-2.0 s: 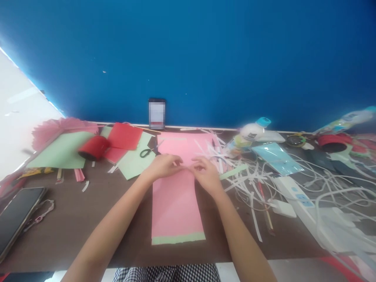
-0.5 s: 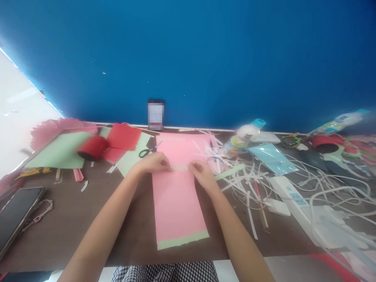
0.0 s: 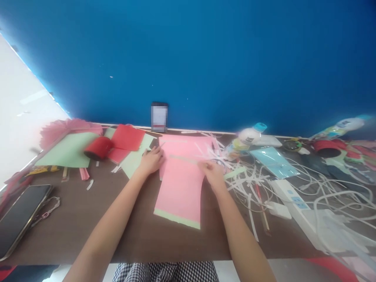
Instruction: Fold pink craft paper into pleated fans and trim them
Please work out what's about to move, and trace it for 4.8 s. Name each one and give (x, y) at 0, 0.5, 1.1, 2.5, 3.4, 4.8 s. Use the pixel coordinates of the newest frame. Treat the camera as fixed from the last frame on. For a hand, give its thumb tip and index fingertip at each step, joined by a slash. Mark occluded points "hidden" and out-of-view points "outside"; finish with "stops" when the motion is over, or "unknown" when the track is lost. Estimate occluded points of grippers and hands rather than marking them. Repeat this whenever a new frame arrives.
narrow pink paper with green ends: (181, 190) (182, 182) (183, 192) (181, 177) (181, 179) (186, 185)
left hand: (162, 156)/(164, 153) (168, 163)/(165, 154) (181, 159)/(182, 156) (168, 167)/(163, 171) (174, 181)/(176, 176) (176, 166)/(177, 168)
right hand: (199, 163)/(198, 164) (203, 161)/(203, 161) (201, 164)/(200, 164) (189, 168)/(193, 172) (185, 176)/(179, 174) (201, 172)/(198, 169)

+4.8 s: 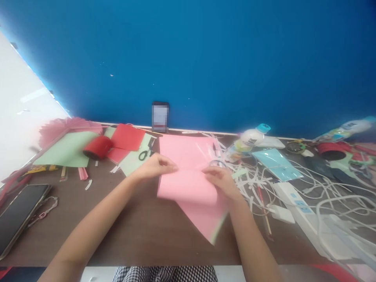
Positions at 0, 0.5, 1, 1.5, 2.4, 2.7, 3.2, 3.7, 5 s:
narrow pink paper with green ends: (187, 186) (178, 200) (180, 197) (179, 198) (180, 197) (177, 199) (178, 196) (182, 180) (179, 174)
left hand: (177, 167)/(177, 169) (169, 168)/(170, 170) (165, 168)/(168, 171) (164, 169)/(166, 174) (173, 168)/(173, 171) (175, 170)/(176, 171) (171, 167)/(171, 167) (172, 163)/(172, 162) (172, 173)/(172, 175)
right hand: (202, 173)/(199, 171) (192, 171)/(190, 172) (194, 173)/(188, 173) (193, 175)/(189, 177) (188, 172)/(187, 171) (189, 172)/(187, 175) (194, 171)/(192, 171) (200, 167)/(196, 167) (186, 176)/(181, 174)

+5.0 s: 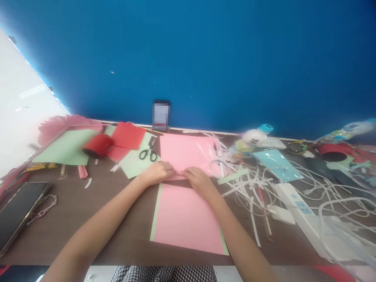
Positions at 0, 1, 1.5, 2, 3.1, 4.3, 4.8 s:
narrow pink paper with green ends: (180, 173) (180, 167) (181, 168) (181, 169) (184, 170) (177, 187) (176, 187)
left hand: (172, 172)/(172, 174) (171, 165)/(168, 165) (173, 171)/(174, 174) unknown
right hand: (186, 175)/(181, 174) (190, 168)/(191, 173) (188, 171)/(185, 172) (198, 178)/(191, 177) (205, 165)/(203, 163) (198, 171)/(192, 171) (195, 173)/(192, 175)

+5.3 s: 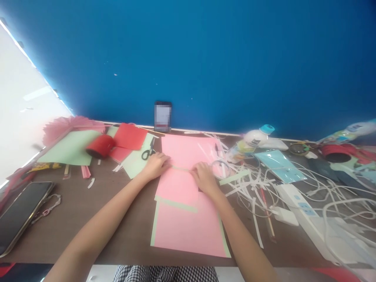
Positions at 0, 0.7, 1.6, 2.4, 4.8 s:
narrow pink paper with green ends: (178, 188) (177, 191) (179, 186) (181, 171) (182, 168)
left hand: (169, 164)/(169, 161) (174, 168)/(178, 170) (172, 164)/(172, 164) unknown
right hand: (192, 169)/(193, 172) (191, 173)/(189, 175) (198, 170)/(193, 170) (194, 175)/(192, 177) (200, 179)/(191, 176)

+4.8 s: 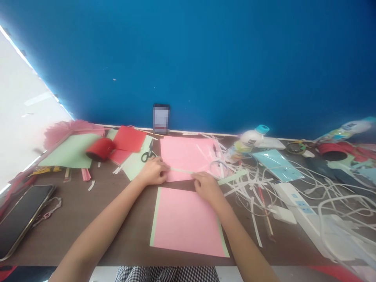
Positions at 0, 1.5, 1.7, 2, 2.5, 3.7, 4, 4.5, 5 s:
narrow pink paper with green ends: (181, 169) (179, 183) (178, 182) (178, 183) (179, 184) (182, 191) (183, 187) (186, 172) (181, 171)
left hand: (166, 173)/(169, 172) (165, 166)/(167, 168) (163, 166)/(167, 170) (161, 166)/(166, 172) (170, 168)/(166, 169) (177, 174)/(174, 176) (174, 173)/(174, 173) (168, 166)/(174, 163) (169, 171)/(170, 171)
right hand: (199, 180)/(190, 177) (196, 171)/(193, 174) (197, 173)/(193, 175) (197, 173)/(194, 177) (189, 172)/(190, 172) (189, 175)/(187, 177) (198, 174)/(195, 175) (203, 170)/(196, 168) (194, 173)/(190, 176)

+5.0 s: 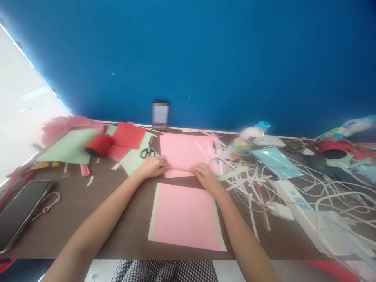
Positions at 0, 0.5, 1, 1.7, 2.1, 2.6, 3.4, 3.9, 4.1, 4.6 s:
narrow pink paper with green ends: (180, 168) (180, 165) (179, 165) (179, 165) (179, 169) (178, 169) (181, 167) (180, 176) stops
left hand: (168, 167)/(169, 167) (166, 162)/(167, 164) (166, 161)/(164, 161) (169, 166)/(170, 167) (167, 169)/(172, 169) (171, 173)/(173, 169) (172, 165)/(172, 167) (172, 163)/(172, 163) (168, 163)/(171, 164) (163, 161)/(168, 165)
right hand: (194, 170)/(190, 172) (193, 165)/(191, 166) (192, 165)/(192, 162) (191, 170)/(184, 169) (189, 172)/(184, 173) (191, 177)/(178, 167) (195, 171)/(189, 169) (196, 166)/(193, 164) (195, 167)/(189, 166) (196, 170)/(190, 170)

